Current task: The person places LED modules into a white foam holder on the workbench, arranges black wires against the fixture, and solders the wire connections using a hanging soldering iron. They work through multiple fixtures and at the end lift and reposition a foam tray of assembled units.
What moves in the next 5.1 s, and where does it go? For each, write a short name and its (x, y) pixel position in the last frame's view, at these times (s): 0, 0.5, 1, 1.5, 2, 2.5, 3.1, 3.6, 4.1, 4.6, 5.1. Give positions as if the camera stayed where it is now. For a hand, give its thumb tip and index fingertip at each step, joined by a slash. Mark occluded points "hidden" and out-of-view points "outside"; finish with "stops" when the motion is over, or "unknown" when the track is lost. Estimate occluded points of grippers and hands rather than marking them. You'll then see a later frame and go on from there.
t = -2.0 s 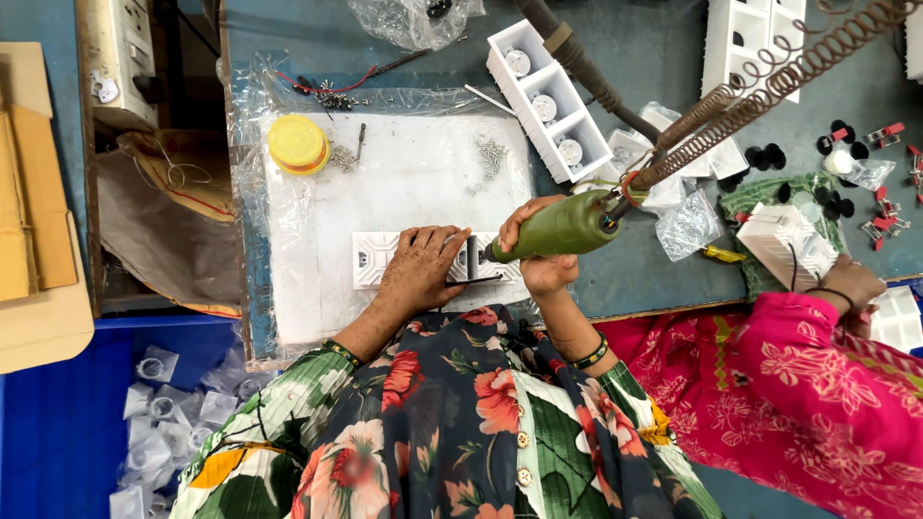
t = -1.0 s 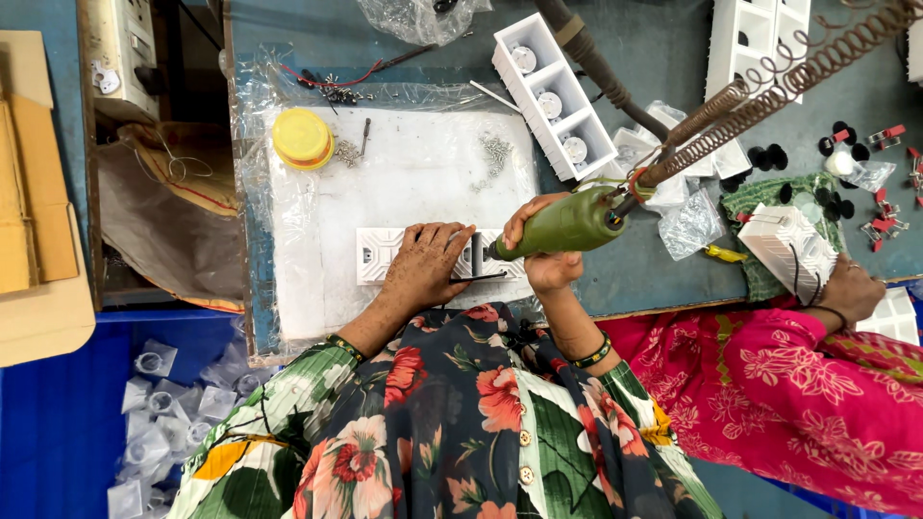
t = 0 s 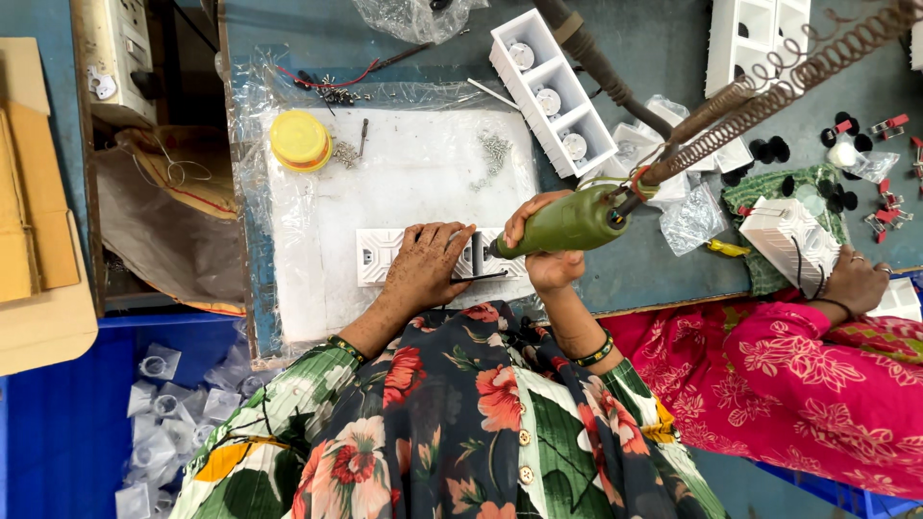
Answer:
green hanging electric screwdriver: (567, 225) (591, 232) (591, 235) (586, 233) (607, 217) (618, 202) (621, 215) (565, 149) (610, 138) (625, 140) (611, 151)
left hand: (469, 287)/(471, 226) (480, 274)/(477, 257) (478, 271)/(473, 266) (484, 269)/(482, 261) (455, 244)/(456, 236) (468, 207)/(464, 194) (471, 185)/(469, 180) (454, 176)/(449, 170) (477, 222)/(479, 215) (484, 225)/(486, 216) (483, 222)/(487, 215)
right hand: (577, 250)/(536, 210) (606, 267)/(551, 215) (603, 269)/(548, 219) (601, 266)/(548, 216) (623, 251)/(569, 203) (637, 242)/(575, 197) (632, 247)/(583, 205) (587, 190)/(531, 162) (623, 183)/(558, 134) (648, 174)/(570, 136) (633, 185)/(561, 146)

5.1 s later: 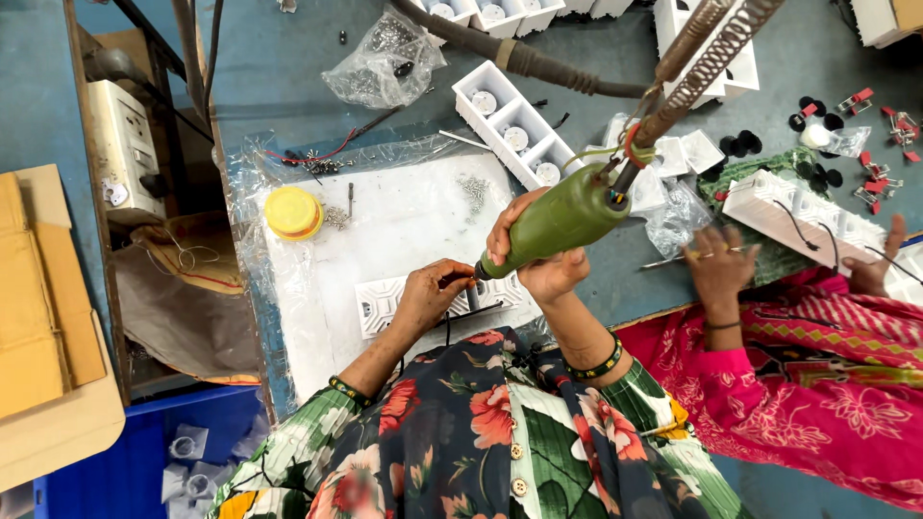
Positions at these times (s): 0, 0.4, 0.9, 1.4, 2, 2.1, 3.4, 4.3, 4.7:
green hanging electric screwdriver: (560, 219) (559, 218) (562, 217) (563, 223) (547, 236) (546, 234) (537, 234) stops
left hand: (469, 282)/(471, 273) (470, 281)/(475, 264) (472, 283)/(478, 266) (471, 295)/(469, 263) (479, 317)/(477, 262) stops
right hand: (582, 250)/(517, 218) (582, 250)/(518, 218) (583, 247)/(519, 217) (583, 254)/(520, 222) (565, 262)/(514, 232) (564, 261)/(513, 231) (550, 259)/(506, 230) stops

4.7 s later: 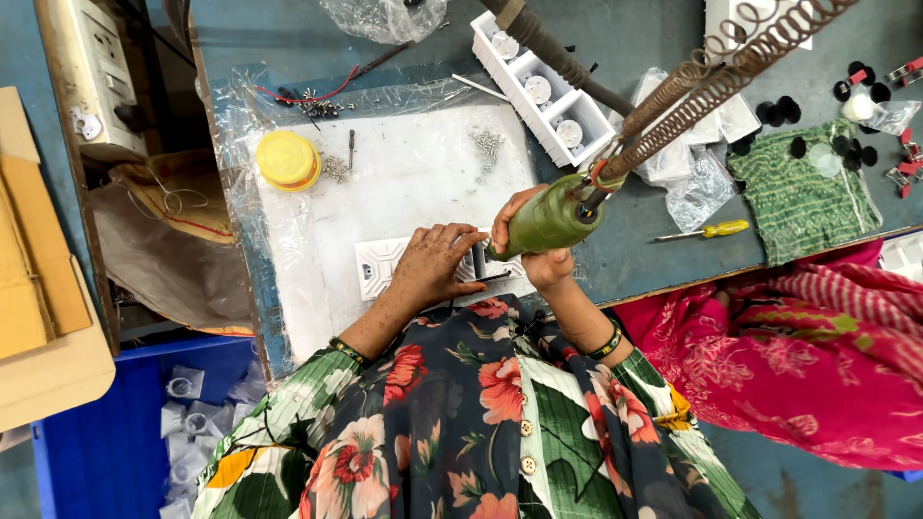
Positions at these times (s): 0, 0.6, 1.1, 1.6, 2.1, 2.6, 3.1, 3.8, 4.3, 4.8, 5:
green hanging electric screwdriver: (549, 219) (543, 221) (549, 225) (559, 218) (615, 195) (614, 237) (635, 206) (664, 226) (668, 231) (609, 227) (596, 224)
left hand: (482, 290)/(484, 234) (483, 289)/(483, 233) (483, 284)/(484, 229) (488, 281)/(488, 226) (471, 202)/(463, 185) (471, 192)/(469, 178) (496, 199)/(495, 188) (529, 258)/(529, 248) (515, 283)/(514, 268) (487, 282)/(484, 253) (477, 280)/(475, 251)
right hand: (558, 250)/(513, 212) (553, 250)/(510, 212) (561, 253)/(514, 212) (572, 244)/(527, 205) (638, 237)/(571, 188) (626, 278)/(571, 227) (657, 251)/(588, 205) (703, 262)/(612, 224) (715, 266)/(607, 231) (653, 264)/(555, 222) (641, 261)/(544, 217)

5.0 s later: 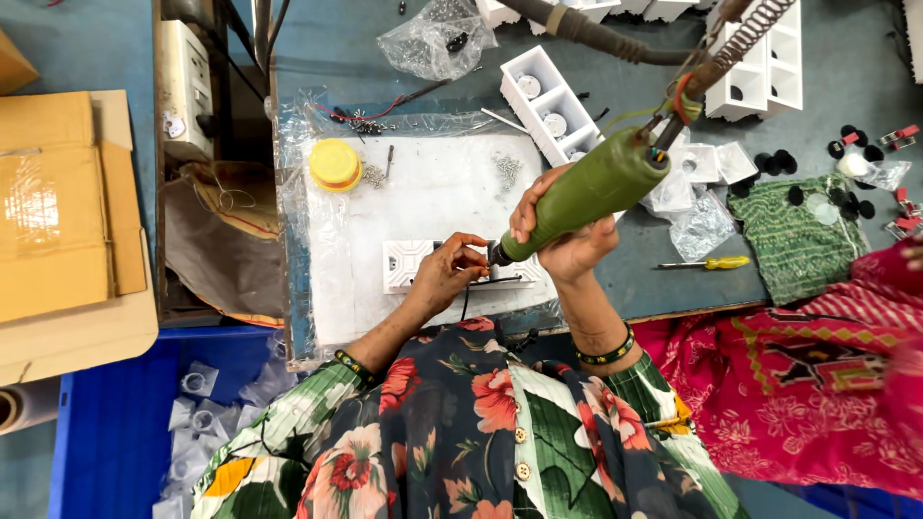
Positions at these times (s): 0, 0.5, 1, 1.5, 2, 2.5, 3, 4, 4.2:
green hanging electric screwdriver: (584, 193) (572, 198) (566, 191) (566, 191) (557, 200) (545, 204) (542, 203) (530, 213) (531, 216)
left hand: (482, 272)/(483, 246) (475, 267)/(481, 239) (477, 262)/(480, 235) (477, 262)/(483, 235) (468, 292)/(472, 234) (468, 296)/(472, 236) (469, 294)/(473, 232) (469, 295)/(473, 234) (469, 289)/(472, 225)
right hand: (618, 220)/(543, 192) (598, 224)/(534, 194) (591, 217)/(531, 188) (589, 216)/(531, 187) (577, 226)/(525, 195) (559, 228)/(514, 199) (554, 226)/(513, 199) (541, 235)/(506, 207) (539, 239)/(502, 208)

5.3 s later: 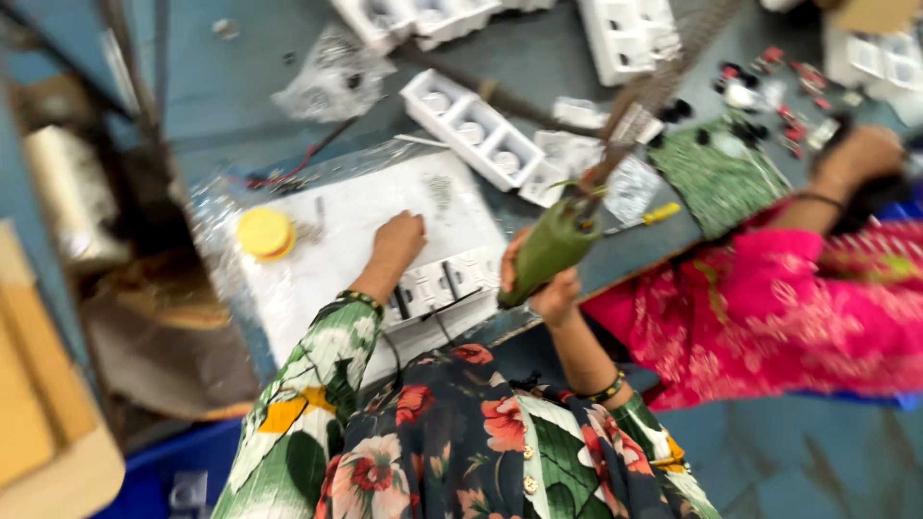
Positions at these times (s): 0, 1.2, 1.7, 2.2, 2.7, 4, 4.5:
green hanging electric screwdriver: (549, 249) (513, 191) (508, 198) (481, 193) (458, 199) (468, 179) (462, 187)
left hand: (433, 236)/(425, 225) (436, 289)/(421, 264) (433, 284)/(421, 253) (423, 274)/(411, 242) (415, 277)/(401, 243) (421, 270)/(411, 232) (427, 307)/(398, 238)
right hand: (573, 273)/(516, 246) (546, 206)/(471, 198) (538, 218)/(468, 205) (508, 215)/(447, 197) (487, 222)/(417, 197) (488, 202)/(435, 186) (481, 208)/(431, 195)

